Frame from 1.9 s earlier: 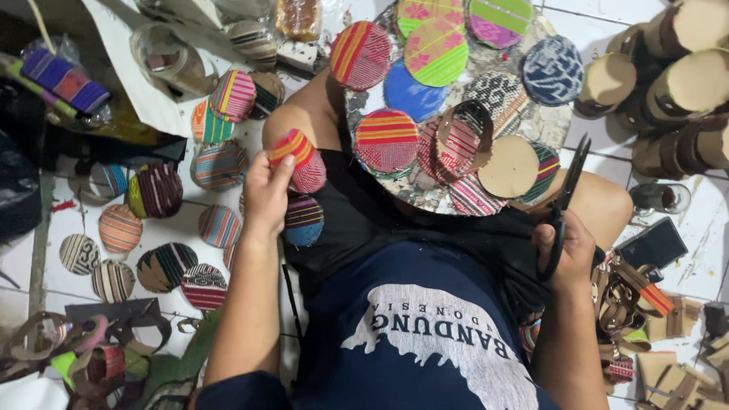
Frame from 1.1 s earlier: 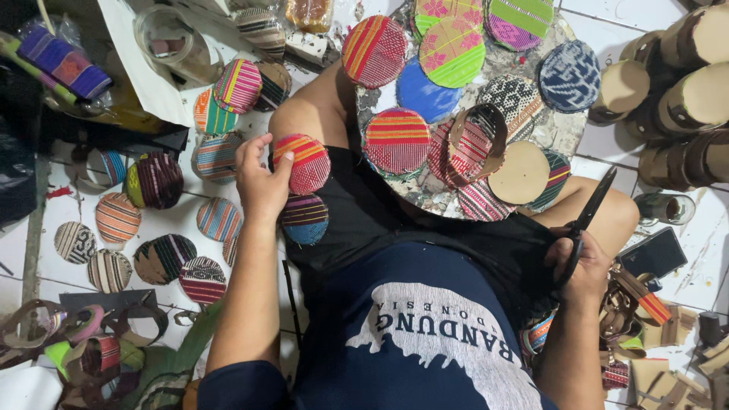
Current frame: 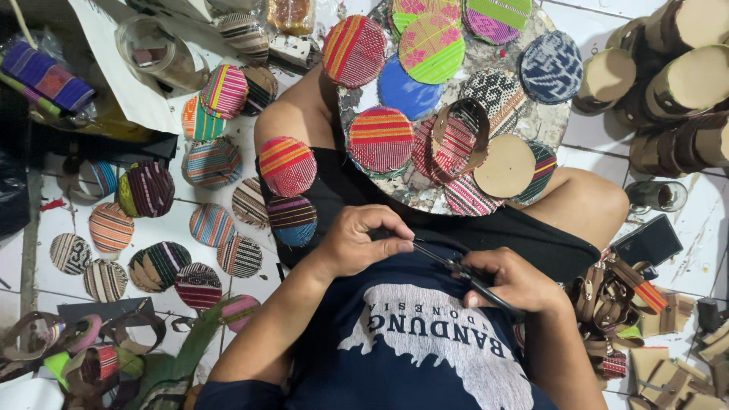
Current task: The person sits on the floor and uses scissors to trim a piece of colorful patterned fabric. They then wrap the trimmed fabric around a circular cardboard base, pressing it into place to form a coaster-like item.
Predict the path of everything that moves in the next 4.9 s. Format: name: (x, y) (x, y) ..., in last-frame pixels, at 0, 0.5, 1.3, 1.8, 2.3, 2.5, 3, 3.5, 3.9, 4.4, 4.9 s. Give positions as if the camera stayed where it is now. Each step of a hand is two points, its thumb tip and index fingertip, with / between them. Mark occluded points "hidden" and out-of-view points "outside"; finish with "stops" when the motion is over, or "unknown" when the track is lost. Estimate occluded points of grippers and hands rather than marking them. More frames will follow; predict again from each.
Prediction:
large black scissors: (460, 270) (459, 268) (534, 201) (532, 203) (531, 203) (528, 200) (524, 206) (525, 203) (514, 200) (526, 204) (520, 207)
red fabric disc with yellow stripes: (380, 139) (380, 139) (380, 139) (381, 141) (381, 140) (383, 140) (360, 137) (343, 161) (373, 143) (377, 149) (377, 149)
left hand: (415, 248)/(409, 236) (394, 234)/(389, 218) (377, 155)/(348, 112) (377, 154)/(357, 108) (382, 160)/(353, 124) (383, 161)/(357, 126) (341, 133)/(353, 135) (339, 153)/(338, 145) (362, 154)/(345, 139) (345, 61)/(318, 49) (348, 64)/(334, 66)
right hand: (459, 300)/(459, 280) (463, 301)/(455, 279) (519, 211)/(519, 205) (518, 213)/(516, 207) (517, 215)/(514, 215) (514, 213)/(511, 214) (508, 216)/(506, 213) (508, 219)/(511, 213) (497, 216)/(501, 209) (510, 226)/(510, 217) (505, 226)/(507, 216)

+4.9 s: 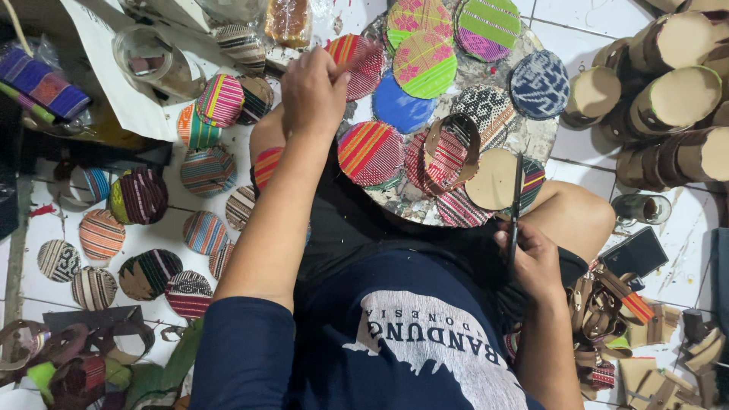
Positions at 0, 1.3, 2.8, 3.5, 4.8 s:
red fabric disc with yellow stripes: (354, 67) (366, 138) (370, 145) (360, 134) (314, 52)
left hand: (346, 75)/(332, 76) (366, 139)/(362, 116) (361, 124)/(332, 99) (346, 138)/(337, 131) (301, 64)/(299, 54)

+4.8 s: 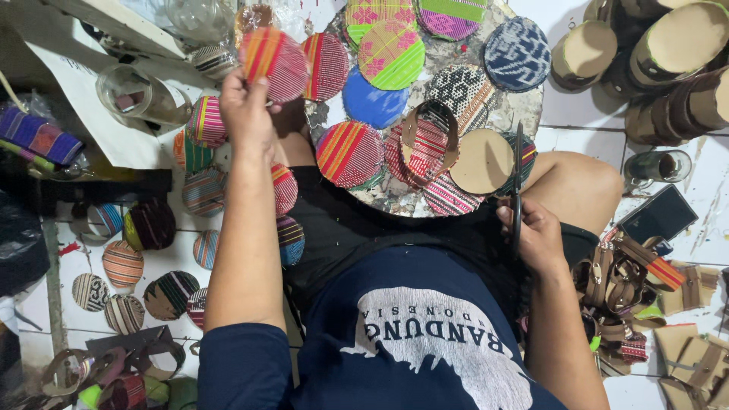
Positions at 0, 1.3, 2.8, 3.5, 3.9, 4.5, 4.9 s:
large black scissors: (516, 194) (518, 192) (502, 214) (499, 195) (474, 198) (486, 179) (513, 189)
red fabric disc with yellow stripes: (350, 154) (354, 161) (392, 209) (388, 202) (393, 229) (389, 215) (388, 204)
red fabric disc with yellow stripes: (273, 65) (316, 72) stops
left hand: (263, 80)/(259, 70) (342, 161)/(323, 155) (382, 205)/(384, 182) (366, 194)/(376, 180) (392, 223)/(397, 205) (356, 210)/(366, 197) (372, 202)/(372, 181)
right hand: (501, 211)/(500, 203) (501, 205)/(504, 204) (441, 247)/(457, 213) (442, 217)/(461, 191) (411, 230)/(435, 197) (435, 208)/(453, 182) (452, 216)/(473, 186)

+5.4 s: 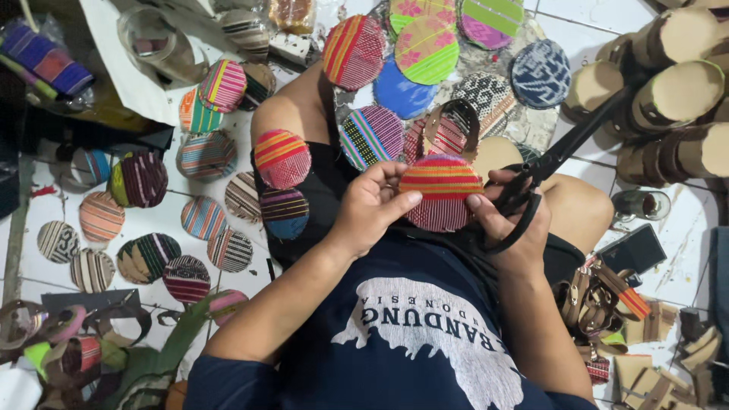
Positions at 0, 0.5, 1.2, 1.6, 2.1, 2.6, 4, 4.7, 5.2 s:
large black scissors: (540, 170) (538, 175) (553, 177) (546, 207) (495, 219) (500, 204) (489, 210) (492, 212) (470, 212)
red fabric disc with yellow stripes: (441, 192) (435, 185) (459, 195) (441, 195) (439, 206) (432, 210) (433, 215) (435, 217) (441, 233)
left hand: (419, 196)/(409, 169) (419, 191)/(417, 172) (446, 212)/(432, 200) (423, 208)/(423, 212) (423, 213)/(424, 210) (431, 213)/(423, 196) (427, 215)/(413, 209) (426, 212)/(411, 210) (438, 221)/(431, 213)
right hand: (471, 197)/(494, 174) (467, 187)/(506, 165) (468, 201)/(496, 170) (459, 220)/(494, 183) (453, 216)/(473, 193) (452, 212)/(470, 186) (452, 217)/(469, 190) (451, 222)/(472, 191) (450, 223)/(463, 203)

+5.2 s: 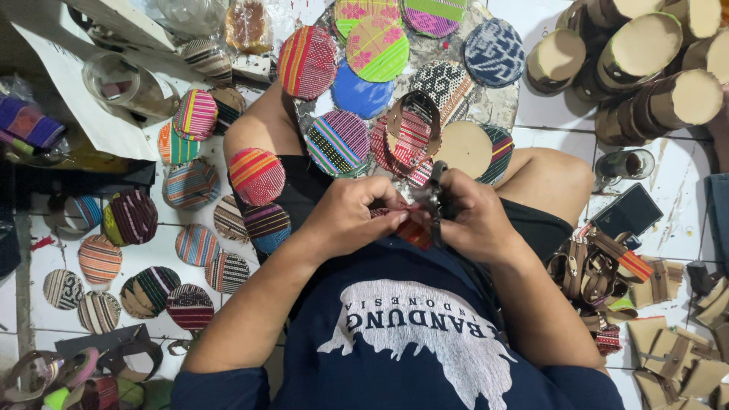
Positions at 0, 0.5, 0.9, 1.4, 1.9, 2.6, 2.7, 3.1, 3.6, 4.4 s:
large black scissors: (435, 200) (518, 174) (510, 179) (459, 185) (423, 206) (429, 209) (440, 205) (437, 201) (484, 161) (518, 160)
red fabric disc with yellow stripes: (409, 225) (432, 186) (421, 188) (396, 193) (371, 212) (379, 218) (381, 214) (400, 216) (412, 159) (418, 196)
left hand: (403, 214)/(395, 207) (414, 171)/(412, 155) (409, 168)/(407, 158) (391, 175)/(386, 169) (384, 207)/(384, 201) (390, 208)/(387, 203) (391, 204)/(390, 198) (415, 210)/(412, 202) (404, 167)/(388, 134) (413, 196)/(401, 159)
right hand: (418, 214)/(427, 193) (453, 173)/(480, 160) (442, 180)/(467, 167) (415, 196)/(433, 175) (418, 238)/(442, 188) (422, 234)/(450, 208) (425, 231)/(452, 207) (412, 221)/(418, 192) (417, 197)/(444, 166) (447, 183)/(471, 154)

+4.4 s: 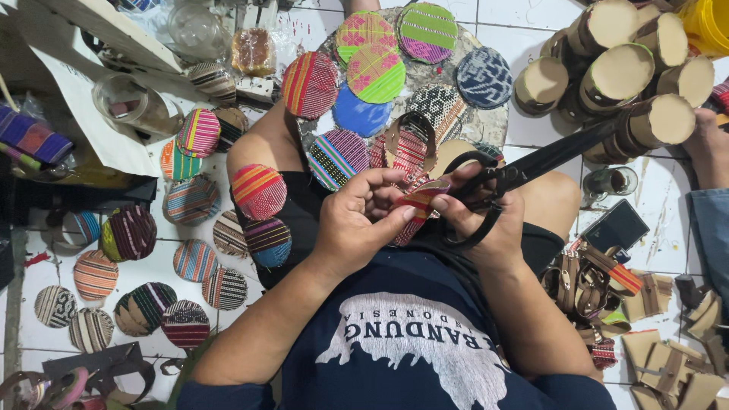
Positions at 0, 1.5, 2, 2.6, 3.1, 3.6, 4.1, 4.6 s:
large black scissors: (510, 177) (450, 206) (425, 219) (423, 219) (485, 143) (481, 131) (474, 127) (474, 127)
red fabric disc with yellow stripes: (417, 210) (377, 220) (366, 217) (362, 219) (363, 223) (368, 228) (317, 198) (386, 167)
fabric-covered cardboard ring: (410, 145) (410, 145) (410, 145) (410, 145) (410, 145) (410, 145) (402, 147) (473, 161)
left hand: (413, 210)/(401, 175) (389, 199)/(388, 192) (389, 211)/(386, 207) (389, 211)/(385, 204) (345, 197)/(354, 181) (343, 215)/(345, 198) (304, 210)/(296, 210) (372, 208)/(392, 185)
right hand: (444, 197)/(466, 171) (412, 226)/(433, 186) (402, 254)/(438, 203) (403, 251)/(441, 216) (468, 161)/(496, 152) (483, 157)/(504, 136) (410, 178)/(412, 173) (488, 174)/(490, 148)

